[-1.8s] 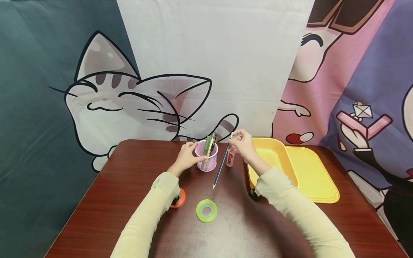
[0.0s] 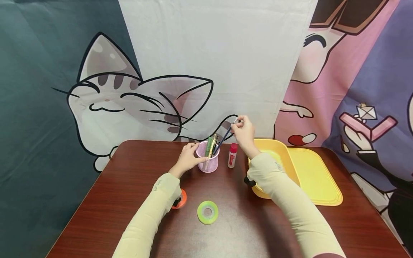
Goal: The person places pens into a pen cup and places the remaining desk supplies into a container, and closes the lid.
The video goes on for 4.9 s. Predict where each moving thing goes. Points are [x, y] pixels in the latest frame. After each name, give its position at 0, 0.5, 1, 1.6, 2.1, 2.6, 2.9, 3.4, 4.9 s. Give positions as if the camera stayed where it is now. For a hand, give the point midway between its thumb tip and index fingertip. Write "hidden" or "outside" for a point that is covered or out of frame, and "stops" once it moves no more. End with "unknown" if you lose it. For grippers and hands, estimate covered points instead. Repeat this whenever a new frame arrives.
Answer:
blue pencil: [224, 138] [220, 143] [216, 147] stops
left hand: [203, 151] [203, 151] [203, 151] [203, 150] [203, 151] [200, 151] [193, 156] [185, 173] [178, 200]
right hand: [234, 122] [228, 126] [223, 131] [229, 131] [239, 136] [260, 140] [271, 143] [285, 151] [297, 169]

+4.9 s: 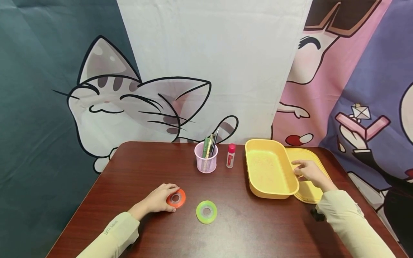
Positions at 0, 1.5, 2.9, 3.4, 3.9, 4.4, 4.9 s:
orange tape roll: [176, 198] [209, 183] [258, 167] [261, 166] [262, 170] stops
left hand: [177, 200] [209, 185] [258, 168] [262, 168] [263, 171] [264, 166] [261, 156]

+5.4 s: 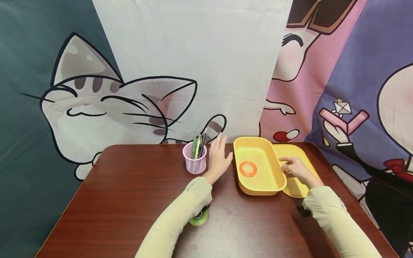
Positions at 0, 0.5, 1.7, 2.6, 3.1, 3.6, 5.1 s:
red-capped glue stick: [220, 155] [220, 155] [223, 153] [238, 150] [248, 157] [255, 167] [266, 180]
left hand: [229, 144] [219, 147] [223, 152] [239, 147] [250, 155] [256, 166] [265, 183]

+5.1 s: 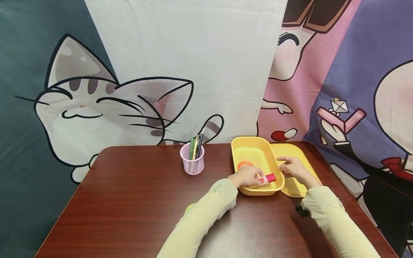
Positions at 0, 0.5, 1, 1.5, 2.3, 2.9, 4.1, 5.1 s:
green tape roll: [190, 209] [190, 209] [190, 209] [190, 209] [190, 209] [193, 218] [201, 214] [231, 179]
left hand: [263, 183] [263, 182] [260, 180] [245, 185] [215, 207] [202, 218] [204, 214] [233, 181]

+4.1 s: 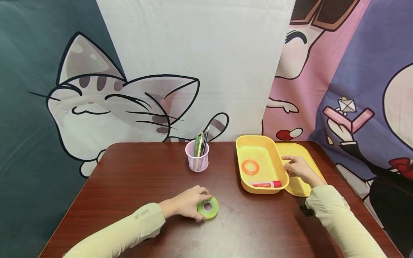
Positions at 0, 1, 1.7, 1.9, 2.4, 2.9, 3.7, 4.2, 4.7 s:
green tape roll: [208, 207] [236, 176] [244, 159] [245, 155] [245, 153] [244, 152] hidden hidden hidden
left hand: [209, 210] [238, 179] [244, 161] [245, 158] [246, 155] [246, 154] [245, 148] [248, 149] [253, 150]

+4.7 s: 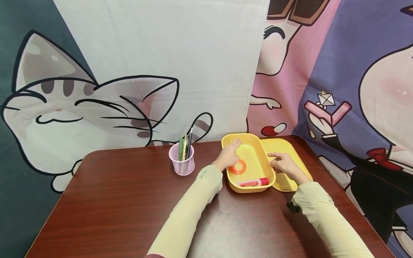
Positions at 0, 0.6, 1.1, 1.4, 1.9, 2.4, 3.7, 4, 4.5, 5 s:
left hand: [239, 149] [231, 145] [227, 148] [230, 150] unknown
right hand: [269, 160] [269, 160] [269, 160] [269, 160] [269, 160] [269, 159] [299, 168] [306, 170] [311, 176] [313, 179]

